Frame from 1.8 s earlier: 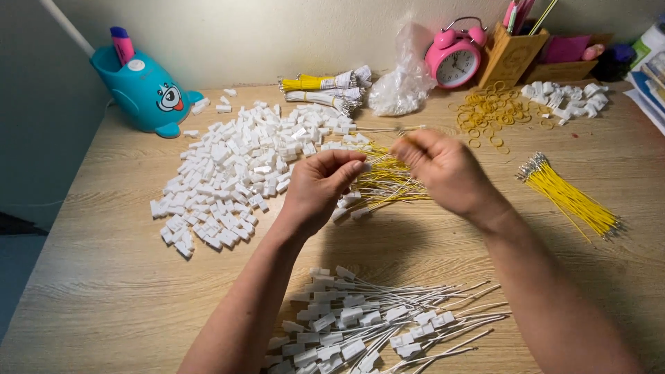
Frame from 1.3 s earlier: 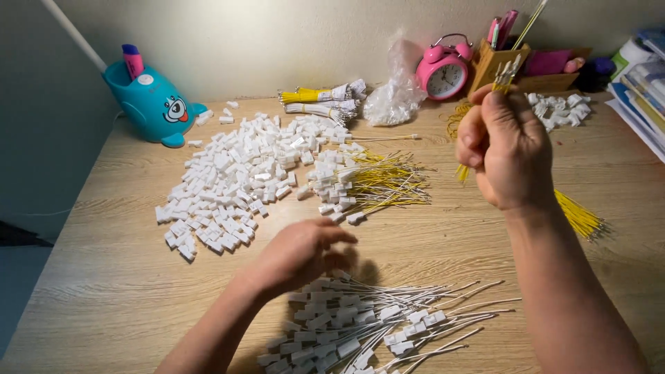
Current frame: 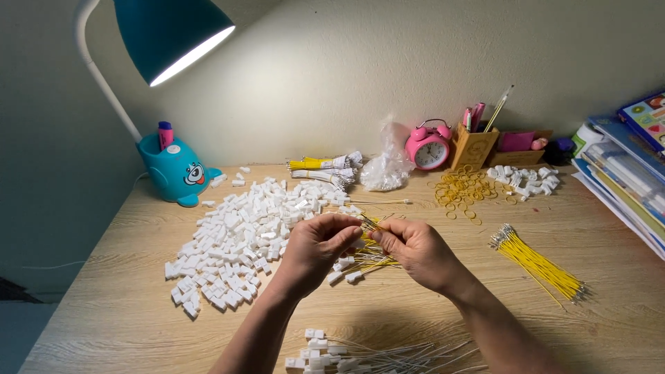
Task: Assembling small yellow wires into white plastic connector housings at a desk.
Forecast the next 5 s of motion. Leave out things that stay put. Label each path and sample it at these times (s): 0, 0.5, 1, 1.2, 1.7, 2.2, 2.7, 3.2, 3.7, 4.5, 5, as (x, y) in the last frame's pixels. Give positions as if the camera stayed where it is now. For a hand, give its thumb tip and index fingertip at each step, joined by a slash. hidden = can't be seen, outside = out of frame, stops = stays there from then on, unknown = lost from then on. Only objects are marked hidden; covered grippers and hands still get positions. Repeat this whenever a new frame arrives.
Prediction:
small bunch of yellow wires: (375, 228) (383, 226) (384, 226) (386, 230) (379, 234) (372, 239) (371, 241) (426, 198) (371, 231) stops
left hand: (360, 230)/(361, 221) (356, 231)/(356, 232) (354, 228)/(355, 231) (342, 223)/(346, 227) (343, 223)/(348, 226) (351, 229)/(354, 232) (350, 229)/(353, 233) (330, 208)/(331, 209) (367, 232)/(365, 226) (312, 326)/(318, 313) (312, 325)/(320, 318)
right hand: (374, 235)/(376, 249) (372, 235)/(369, 237) (370, 236)/(371, 238) (372, 239)/(375, 241) (372, 245)/(374, 243) (369, 247)/(370, 244) (366, 244)/(366, 244) (410, 199)/(404, 205) (363, 243)/(370, 261) (364, 234)/(371, 256) (366, 239)/(365, 247)

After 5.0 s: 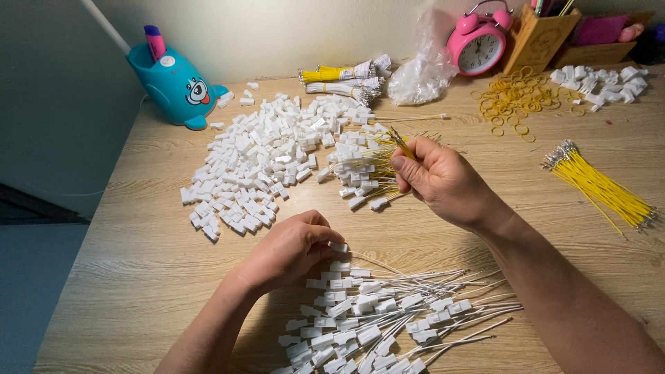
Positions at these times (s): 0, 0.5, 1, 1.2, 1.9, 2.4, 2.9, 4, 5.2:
small bunch of yellow wires: (403, 148) (413, 153) (431, 155) (420, 159) (418, 155) (410, 159) (412, 159) (405, 166) (459, 112)
white connector with white wire: (338, 246) (376, 167) (375, 170) (374, 168) (375, 170) (378, 172) (379, 171) (381, 173) hidden
left hand: (332, 249)/(341, 243) (374, 173)/(380, 154) (371, 170)/(372, 158) (370, 170)/(373, 158) (368, 171)/(374, 161) (371, 173)/(376, 163) (369, 171)/(377, 163) (371, 173)/(376, 164) (362, 139)/(357, 123)
right hand: (394, 158)/(392, 168) (401, 167)/(402, 177) (414, 169)/(415, 180) (408, 167)/(409, 175) (405, 169)/(412, 171) (401, 170)/(405, 168) (406, 170)/(408, 168) (394, 174)/(398, 171) (444, 114)/(438, 135)

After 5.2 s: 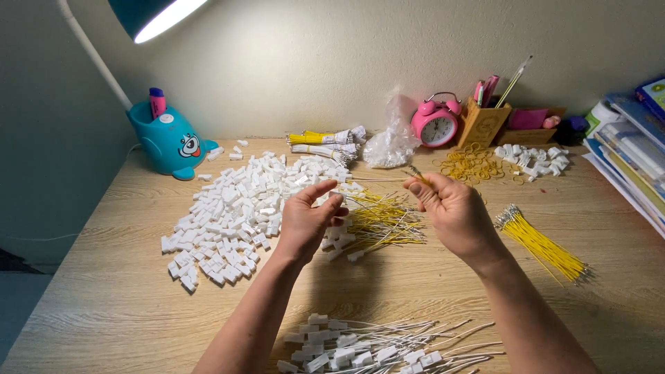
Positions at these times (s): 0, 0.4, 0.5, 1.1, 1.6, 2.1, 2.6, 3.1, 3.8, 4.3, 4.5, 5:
small bunch of yellow wires: (421, 179) (379, 207) (373, 212) (389, 209) (391, 213) (389, 214) (391, 211) (387, 214) (382, 216) (378, 220) stops
white connector with white wire: (317, 319) (317, 319) (317, 319) (324, 291) (331, 268) (350, 224) (351, 224) (354, 225) stops
left hand: (342, 197)/(337, 183) (361, 204)/(363, 202) (355, 207)/(357, 209) (325, 316)/(322, 305) (328, 277)/(335, 270) (350, 227)/(347, 217) (343, 226)/(348, 218) (346, 226)/(350, 218) stops
right hand: (409, 180)/(405, 196) (379, 213)/(375, 217) (369, 220)/(367, 221) (376, 217)/(376, 220) (375, 223)/(373, 225) (378, 223)/(379, 229) (380, 223)/(382, 226) (378, 227)/(380, 231) (373, 230)/(373, 231) (369, 230)/(374, 231) (368, 228)/(374, 231) (365, 227)/(371, 229)

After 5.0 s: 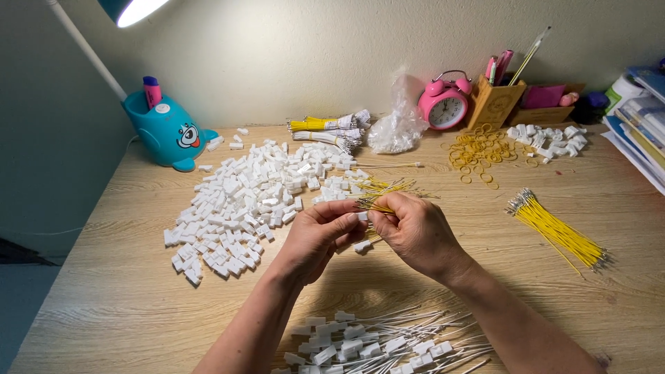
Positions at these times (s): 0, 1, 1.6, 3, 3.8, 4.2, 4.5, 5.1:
small bunch of yellow wires: (379, 208) (448, 152) (529, 136) (431, 170) (387, 201) (404, 191) stops
white connector with white wire: (363, 216) (409, 242) hidden hidden hidden hidden hidden hidden
left hand: (356, 216)/(357, 207) (366, 275)/(375, 266) (440, 233)/(434, 232) (330, 331)/(324, 335) (369, 203)/(374, 202) (368, 203)/(372, 208) (360, 197)/(371, 200) (362, 205)/(373, 205)
right hand: (371, 215)/(378, 217) (439, 159)/(422, 164) (511, 148)/(484, 146) (425, 186)/(416, 188) (390, 215)/(384, 220) (392, 200)/(387, 206) (394, 203)/(392, 210) (406, 200)/(405, 200)

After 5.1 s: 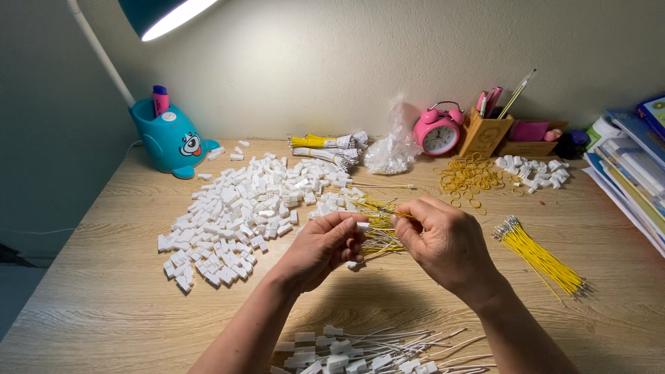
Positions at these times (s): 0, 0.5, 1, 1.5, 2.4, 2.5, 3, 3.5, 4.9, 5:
small bunch of yellow wires: (396, 213) (393, 220) (387, 222) (385, 218) (379, 219) (379, 219) (454, 173) (388, 204) (380, 212) (393, 215)
left hand: (354, 221)/(365, 221) (351, 215)/(366, 221) (351, 213)/(364, 218) (351, 212)/(360, 216) (351, 214)/(358, 218) (352, 212)/(358, 216) (343, 225)/(340, 201) (339, 339)/(343, 338) (360, 216)/(361, 216) (359, 218)/(360, 214)
right hand: (397, 218)/(395, 218) (388, 226)/(392, 231) (381, 229)/(384, 233) (380, 225)/(378, 228) (369, 225)/(370, 227) (370, 224)/(370, 225) (466, 173)/(457, 181) (387, 214)/(376, 215) (374, 225)/(372, 222) (376, 223)/(376, 220)

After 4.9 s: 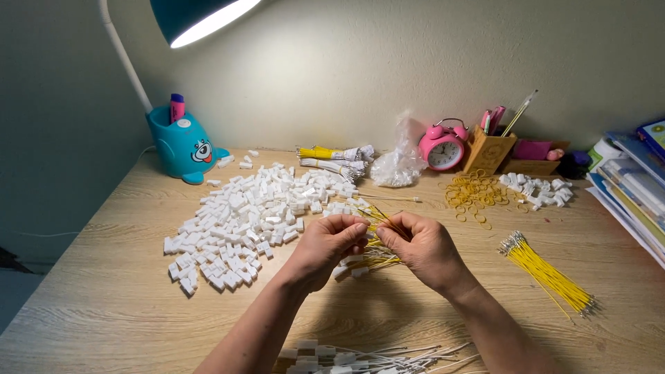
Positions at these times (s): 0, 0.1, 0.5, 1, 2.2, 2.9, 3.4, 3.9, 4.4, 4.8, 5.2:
small bunch of yellow wires: (387, 221) (400, 224) (407, 225) (402, 225) (403, 229) (399, 230) (394, 233) (392, 230) (391, 232) (383, 228) (441, 187)
left hand: (366, 225)/(367, 225) (365, 226)/(366, 223) (355, 223)/(358, 214) (354, 225)/(357, 214) (353, 225)/(357, 212) (359, 228)/(360, 214) (365, 231)/(361, 213) (364, 231)/(356, 205) (363, 232)/(356, 207) (362, 231)/(354, 204) (352, 224)/(349, 207)
right hand: (380, 233)/(378, 231) (383, 231)/(382, 229) (391, 232)/(391, 235) (391, 233)/(391, 240) (395, 237)/(392, 238) (391, 238)/(391, 241) (385, 240)/(384, 240) (384, 240)/(383, 239) (381, 238)/(381, 239) (384, 234)/(380, 238) (431, 195)/(422, 196)

